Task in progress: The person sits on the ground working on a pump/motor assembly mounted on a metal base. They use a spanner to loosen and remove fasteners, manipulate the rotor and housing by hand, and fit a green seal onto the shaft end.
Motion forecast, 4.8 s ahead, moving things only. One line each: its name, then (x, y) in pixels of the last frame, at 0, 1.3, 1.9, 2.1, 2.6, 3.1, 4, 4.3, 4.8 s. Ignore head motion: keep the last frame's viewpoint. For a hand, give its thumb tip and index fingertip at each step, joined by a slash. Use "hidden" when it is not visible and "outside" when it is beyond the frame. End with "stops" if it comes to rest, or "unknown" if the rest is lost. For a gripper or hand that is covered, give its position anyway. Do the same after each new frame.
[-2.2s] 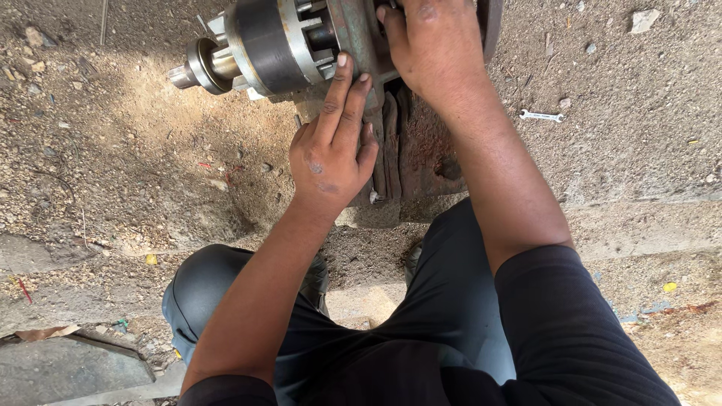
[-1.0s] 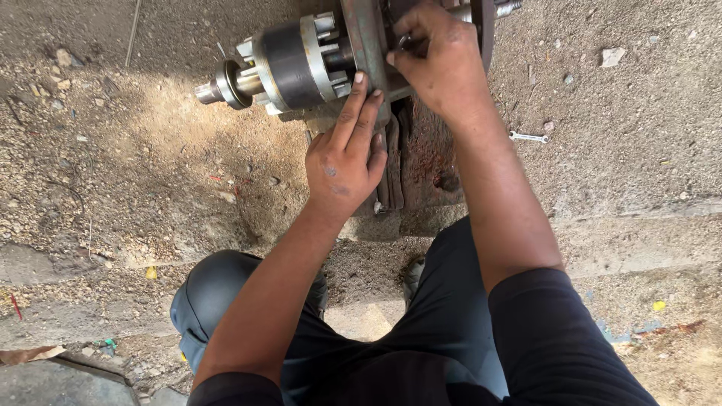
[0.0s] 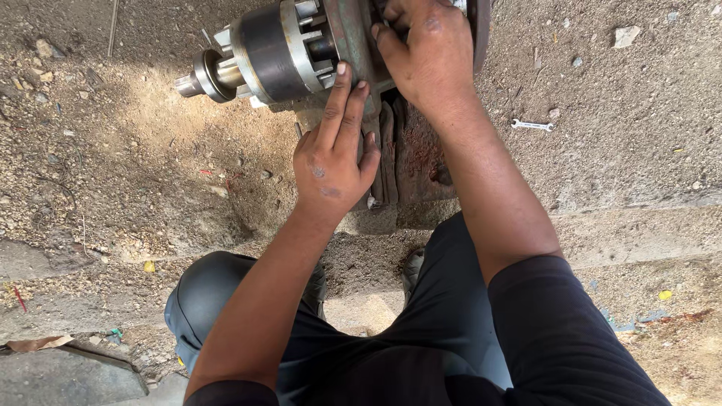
larger silver open-ended spanner: hidden hidden (420, 2) outside (397, 3) (381, 5) (385, 11) (386, 5) hidden
left hand: (364, 137)/(361, 84) (373, 132)/(363, 78) (378, 126)/(369, 70) (377, 131)/(368, 76) (373, 134)/(362, 81) (371, 139)/(358, 86) (369, 133)/(361, 82) (370, 132)/(362, 80) (374, 136)/(367, 79)

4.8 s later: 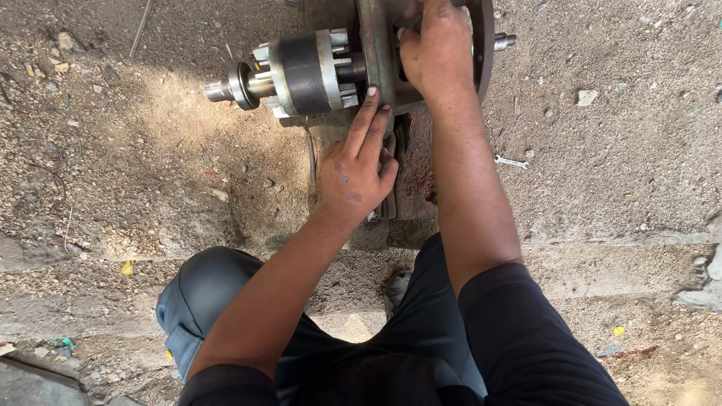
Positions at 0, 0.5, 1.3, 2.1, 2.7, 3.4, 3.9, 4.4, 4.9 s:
pump rotor and cast housing assembly: (372, 61) (373, 65) (363, 59) (341, 84) (337, 104) (339, 105) (343, 116) (340, 124) (345, 56)
larger silver open-ended spanner: hidden hidden (481, 60) outside (425, 61) (446, 67) (437, 68) (430, 69) (511, 21)
left hand: (382, 157)/(385, 107) (380, 152)/(380, 106) (353, 72)/(331, 81) (336, 141)/(326, 119) (272, 99)/(278, 101) (284, 120)/(290, 118) (307, 69)/(306, 64) (313, 90)/(303, 93) (322, 31)/(307, 34)
right hand: (407, 31)/(416, 9) (430, 33)/(440, 11) (476, 73)/(466, 73) (426, 6)/(438, 7) (419, 91)/(434, 84) (431, 94)/(432, 94) (424, 89)/(417, 95) (423, 97)/(418, 102) (486, 55)/(492, 37)

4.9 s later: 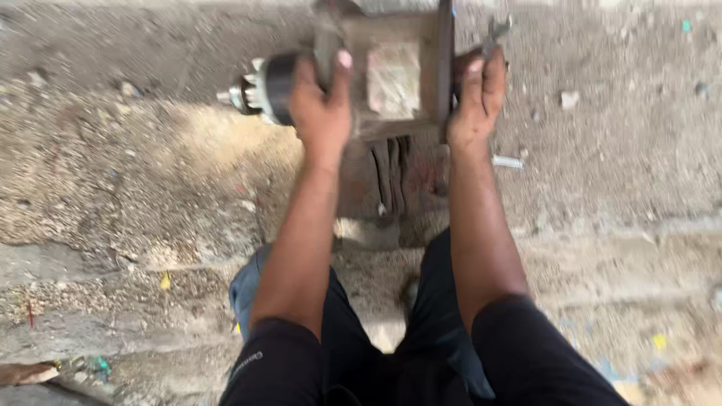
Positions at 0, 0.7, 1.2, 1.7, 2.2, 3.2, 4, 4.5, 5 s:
pump rotor and cast housing assembly: (361, 79) (369, 95) (371, 102) (365, 116) (369, 123) (383, 122) (360, 114) (375, 111) (381, 105)
larger silver open-ended spanner: (492, 39) (480, 81) (486, 106) (474, 108) (476, 120) (509, 115) (437, 92) (464, 96) (409, 94)
left hand: (342, 60)/(330, 65) (377, 111)/(357, 110) (369, 144)/(345, 141) (374, 184)/(356, 169) (344, 84)/(334, 93) (398, 95)/(375, 87) (343, 80)/(339, 85) (379, 78)/(374, 88) (380, 66)/(369, 88)
right hand: (476, 67)/(479, 54) (470, 97)/(467, 86) (469, 119)/(466, 108) (461, 121)/(458, 113) (463, 127)/(461, 117) (499, 127)/(493, 124) (441, 114)/(444, 100) (466, 115)/(465, 104) (416, 128)/(414, 106)

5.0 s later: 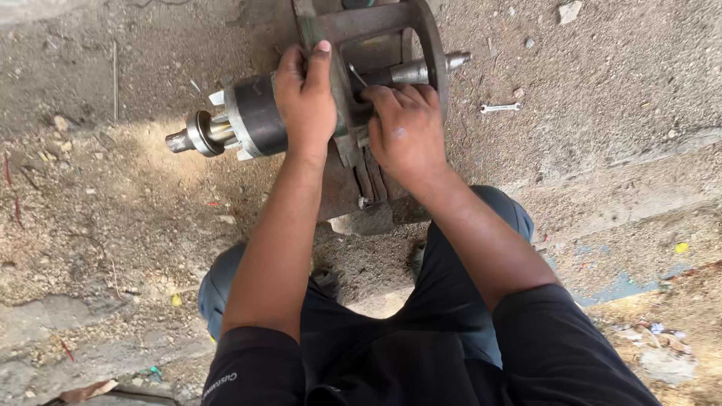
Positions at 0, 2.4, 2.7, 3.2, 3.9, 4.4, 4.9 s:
left hand: (319, 44)/(315, 72) (332, 52)/(334, 65) (319, 57)/(322, 73) (322, 54)/(321, 78) (330, 48)/(333, 56) (335, 44)/(337, 59) (335, 46)/(342, 62)

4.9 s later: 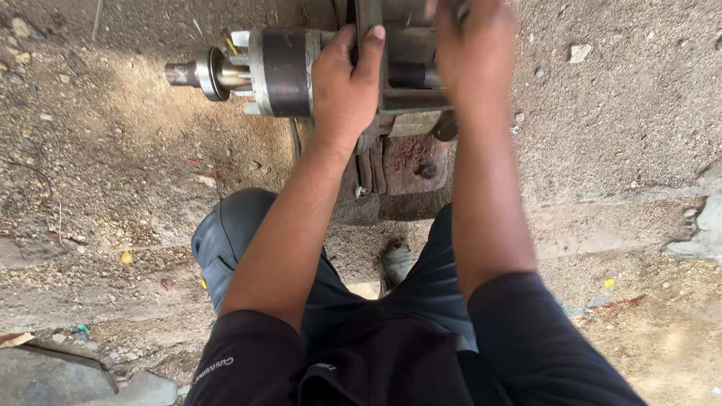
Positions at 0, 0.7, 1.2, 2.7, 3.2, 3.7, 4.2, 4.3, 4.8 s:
pump rotor and cast housing assembly: (361, 71) (362, 70) (361, 70) (358, 68) (356, 58) (370, 49) (363, 60) (360, 67) (359, 56)
larger silver open-ended spanner: hidden (396, 62) (393, 58) (415, 18) (483, 24) (468, 5) (410, 60) (402, 62) hidden
left hand: (377, 31)/(376, 48) (377, 30)/(370, 47) (378, 30)/(373, 52) (378, 76)/(366, 65) (443, 117)/(362, 63) (489, 150)/(424, 83) (422, 136)/(377, 103) (400, 133)/(366, 103) (432, 136)/(376, 99)

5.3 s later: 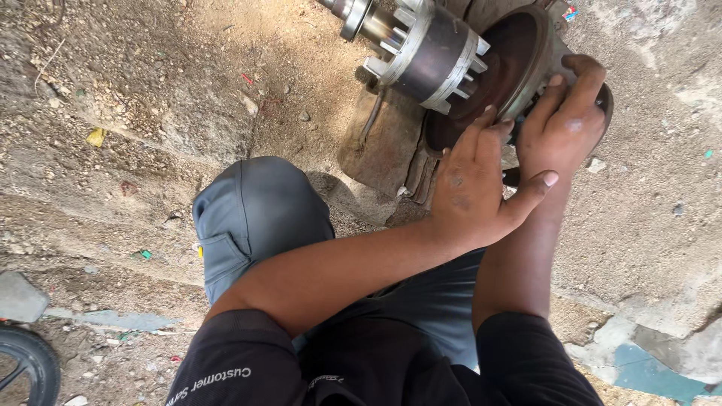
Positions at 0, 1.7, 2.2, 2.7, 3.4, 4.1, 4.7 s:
pump rotor and cast housing assembly: (496, 85) (499, 88) (496, 95) (487, 93) (473, 81) (485, 92) (490, 91)
larger silver open-ended spanner: hidden (561, 40) hidden hidden (505, 88) (514, 109) (509, 111)
left hand: (552, 184)/(502, 119) (532, 177)/(496, 124) (520, 177)/(487, 126) (489, 146)/(465, 121) (449, 96)/(454, 73) (486, 119)/(484, 94) (484, 117)/(492, 94)
right hand: (564, 84)/(567, 66) (563, 29)/(578, 15) unknown

